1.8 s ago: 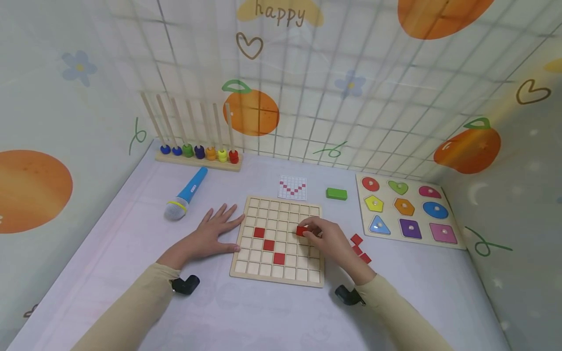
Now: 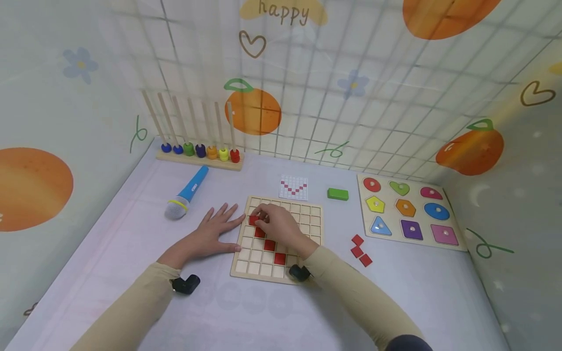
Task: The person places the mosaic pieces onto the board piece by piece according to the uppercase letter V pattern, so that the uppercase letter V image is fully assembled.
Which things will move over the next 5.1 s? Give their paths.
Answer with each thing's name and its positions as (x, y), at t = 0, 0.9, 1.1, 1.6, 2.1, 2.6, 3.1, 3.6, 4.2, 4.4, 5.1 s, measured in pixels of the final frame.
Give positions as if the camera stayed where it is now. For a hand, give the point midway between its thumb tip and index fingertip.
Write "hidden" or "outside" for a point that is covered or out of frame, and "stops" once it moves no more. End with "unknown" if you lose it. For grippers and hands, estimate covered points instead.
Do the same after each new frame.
right hand: (252, 219) (249, 222) (249, 222) (251, 220) (266, 223) (284, 230) (309, 236) (336, 238) (351, 250) stops

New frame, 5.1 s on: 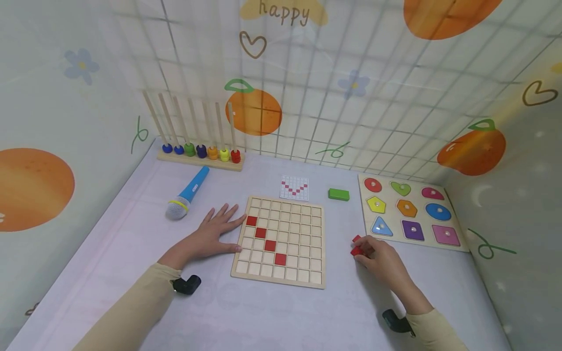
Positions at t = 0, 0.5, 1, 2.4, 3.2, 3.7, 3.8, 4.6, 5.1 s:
red square mosaic tile: (356, 252) (354, 249) (349, 245) (317, 246) (296, 250) stops
right hand: (352, 253) (350, 249) (348, 244) (316, 245) (294, 250) (290, 251) (289, 251) (289, 250) (293, 248)

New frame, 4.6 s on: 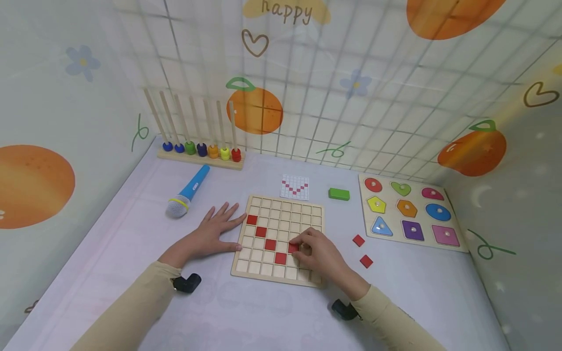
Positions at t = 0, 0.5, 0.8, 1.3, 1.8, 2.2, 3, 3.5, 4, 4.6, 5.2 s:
red square mosaic tile: (358, 240) (358, 240) (358, 240) (358, 240) (358, 240) (358, 240) (358, 240) (355, 237) (350, 235) (340, 235) (323, 237)
right hand: (289, 250) (294, 248) (301, 247) (324, 242) (346, 238) (354, 239) (355, 240) (354, 236) (349, 235) (339, 235) (322, 236)

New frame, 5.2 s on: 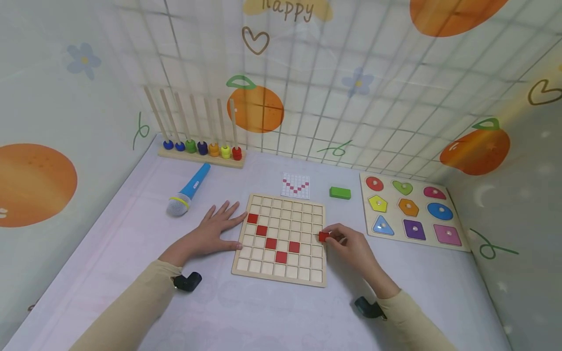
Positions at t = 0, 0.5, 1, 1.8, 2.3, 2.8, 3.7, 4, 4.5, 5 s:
red square mosaic tile: (324, 236) (313, 238) (306, 237) stops
right hand: (323, 236) (312, 238) (305, 238) (302, 239) (303, 238) (310, 238) (353, 243) (362, 250) (365, 258) (364, 260)

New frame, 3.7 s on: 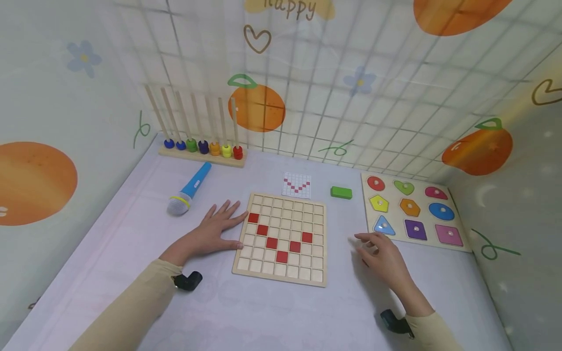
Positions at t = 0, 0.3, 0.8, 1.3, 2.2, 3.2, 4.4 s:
red square mosaic tile: (369, 260) (369, 260) (367, 260) (367, 259) (362, 252) (334, 235) (319, 229)
right hand: (354, 243) (364, 250) (366, 258) (365, 260) (362, 250) (333, 233) (316, 230)

